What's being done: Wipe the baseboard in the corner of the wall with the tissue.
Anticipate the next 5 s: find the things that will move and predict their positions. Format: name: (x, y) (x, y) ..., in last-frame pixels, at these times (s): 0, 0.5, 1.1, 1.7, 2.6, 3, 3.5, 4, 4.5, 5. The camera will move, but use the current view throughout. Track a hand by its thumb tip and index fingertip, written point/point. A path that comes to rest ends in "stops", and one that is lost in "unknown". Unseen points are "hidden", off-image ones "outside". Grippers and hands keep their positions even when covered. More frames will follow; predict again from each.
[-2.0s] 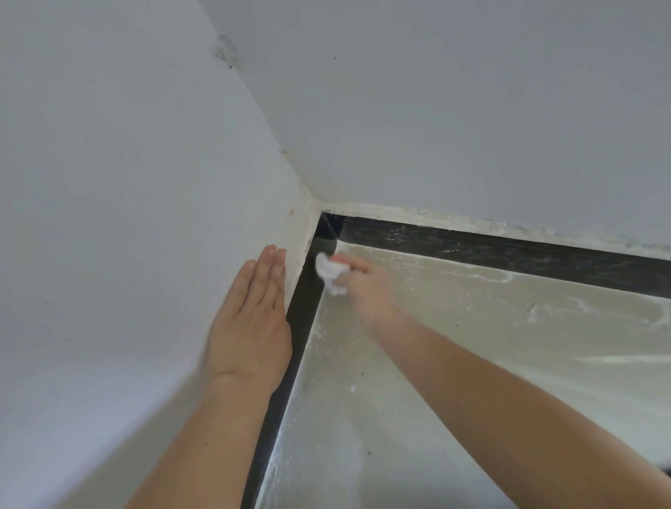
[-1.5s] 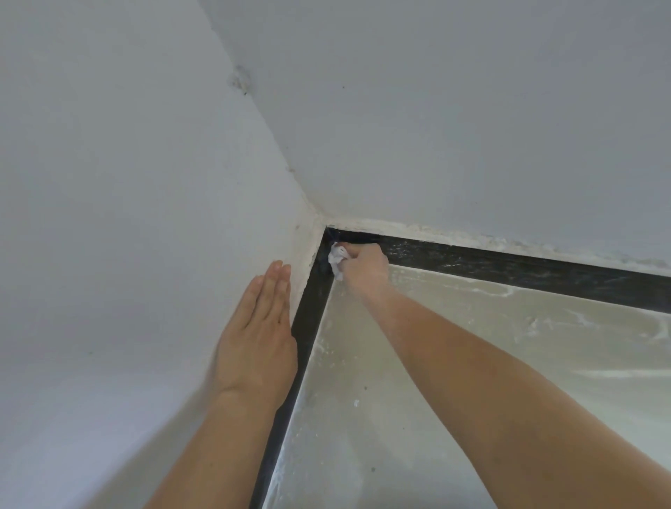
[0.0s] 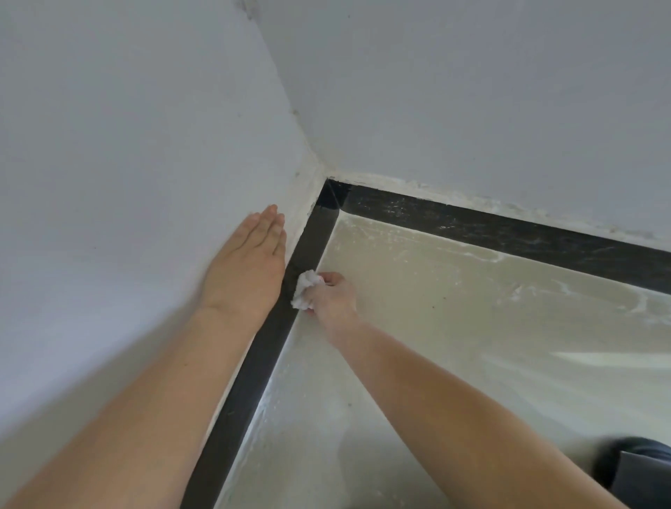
white tissue: (306, 289) (339, 248) (332, 184) (338, 193) (390, 216) (377, 202) (364, 201) (352, 201) (450, 234) (430, 222)
left hand: (274, 251)/(290, 210) (301, 239)/(305, 194) (311, 243)/(309, 198) (306, 243)/(304, 199) (301, 239)/(301, 197) (309, 238)/(302, 195) (320, 236)/(299, 190) (319, 236)/(300, 191) (319, 234)/(303, 190) (395, 158)/(390, 88)
right hand: (300, 294)/(304, 276) (343, 247)/(331, 239) (376, 229)/(373, 220) (373, 216)/(365, 208) (414, 243)/(405, 238) (396, 231)/(378, 221) (473, 259)/(473, 267) (369, 238)/(364, 237) (481, 269)/(480, 265) (458, 257)/(454, 265)

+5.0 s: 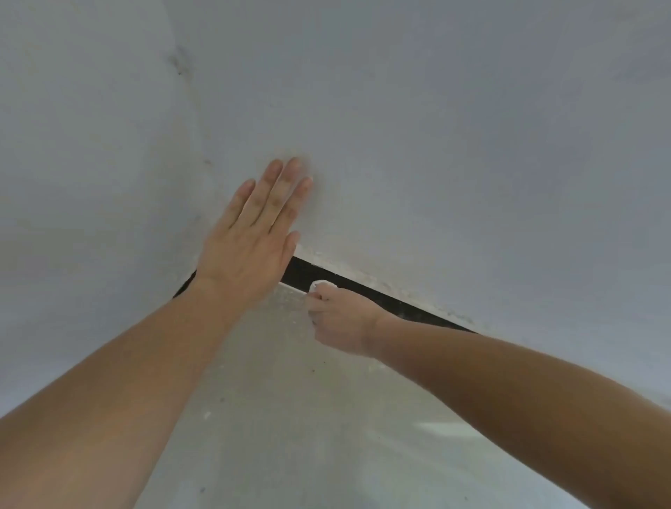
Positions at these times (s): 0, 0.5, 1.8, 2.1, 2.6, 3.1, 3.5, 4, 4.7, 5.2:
white tissue: (321, 287) (381, 326) (381, 309) (416, 324) (507, 388) (661, 446) (574, 403) (670, 427) (625, 408) (459, 366)
left hand: (295, 224)/(298, 168) (310, 220)/(307, 162) (394, 239)/(427, 193) (397, 244)/(428, 194) (456, 277)/(503, 244) (478, 283)/(516, 258) (474, 283)/(518, 259) (474, 280)/(525, 262) (481, 292)/(525, 261) (478, 294)/(535, 266)
right hand: (340, 322)/(337, 329) (398, 356)/(393, 359) (399, 351)/(394, 357) (449, 353)/(447, 360) (515, 406)/(507, 389) outside/(664, 453) (565, 409)/(570, 405) (653, 429)/(666, 428) (621, 414)/(624, 415) (461, 376)/(464, 366)

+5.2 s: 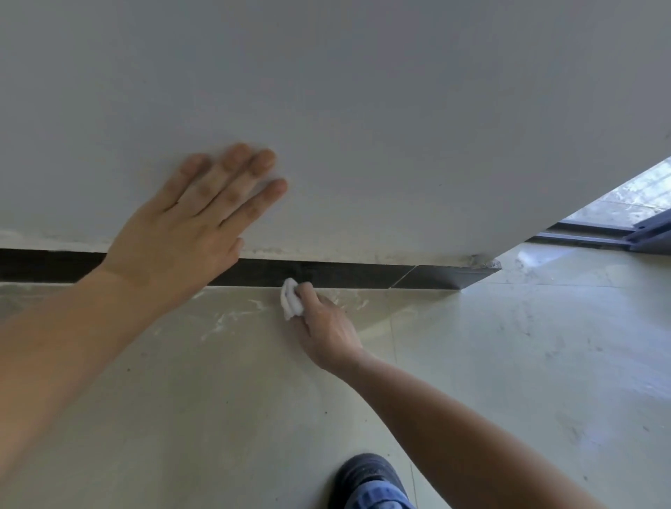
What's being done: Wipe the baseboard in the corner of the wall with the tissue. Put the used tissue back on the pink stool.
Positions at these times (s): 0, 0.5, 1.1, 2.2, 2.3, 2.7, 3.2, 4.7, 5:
white tissue: (290, 299) (363, 281) (289, 296) (269, 281) (247, 278) (145, 314) (145, 298) hidden hidden
left hand: (244, 224)/(277, 172) (175, 227)/(184, 170) (149, 239)/(151, 171) (82, 227)/(42, 144) (82, 227)/(46, 145) (71, 230)/(49, 149) (29, 234)/(0, 144) unknown
right hand: (293, 309)/(297, 297) (357, 279)/(369, 283) (279, 304)/(292, 293) (268, 290)/(276, 281) (247, 287)/(254, 277) (161, 313)/(141, 294) (161, 308)/(140, 287) unknown

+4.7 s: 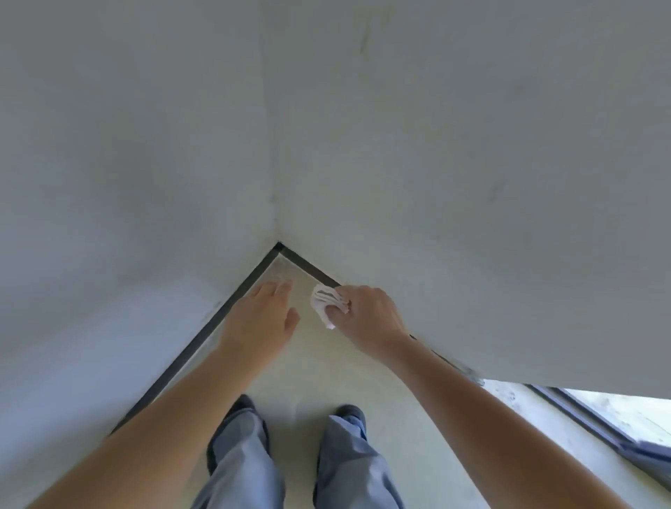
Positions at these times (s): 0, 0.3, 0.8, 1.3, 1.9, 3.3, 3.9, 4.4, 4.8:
white tissue: (327, 303) (183, 366) hidden hidden hidden hidden hidden hidden hidden
left hand: (296, 300)/(291, 270) (54, 405)/(44, 286) unknown
right hand: (334, 309)/(342, 320) (200, 366)/(256, 416) unknown

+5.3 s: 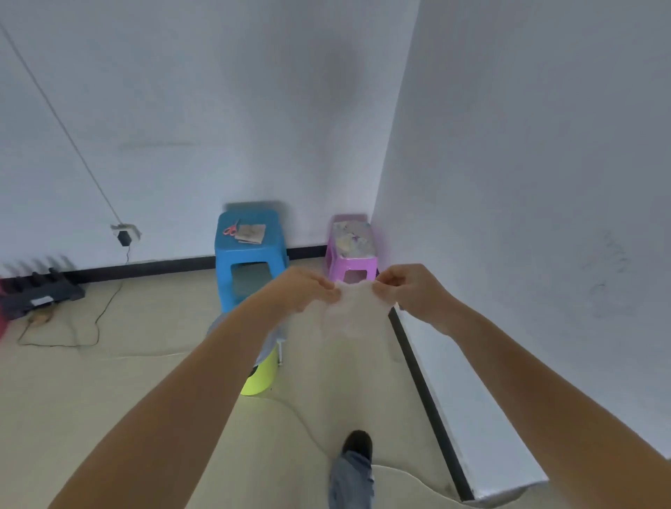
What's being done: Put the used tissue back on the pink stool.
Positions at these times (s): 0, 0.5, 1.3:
white tissue: (356, 309) (362, 197) (352, 210)
left hand: (340, 294)/(341, 290) (352, 184)/(354, 186) (343, 204)/(342, 208)
right hand: (374, 286)/(377, 296) (379, 193)/(376, 197) (362, 207)/(362, 211)

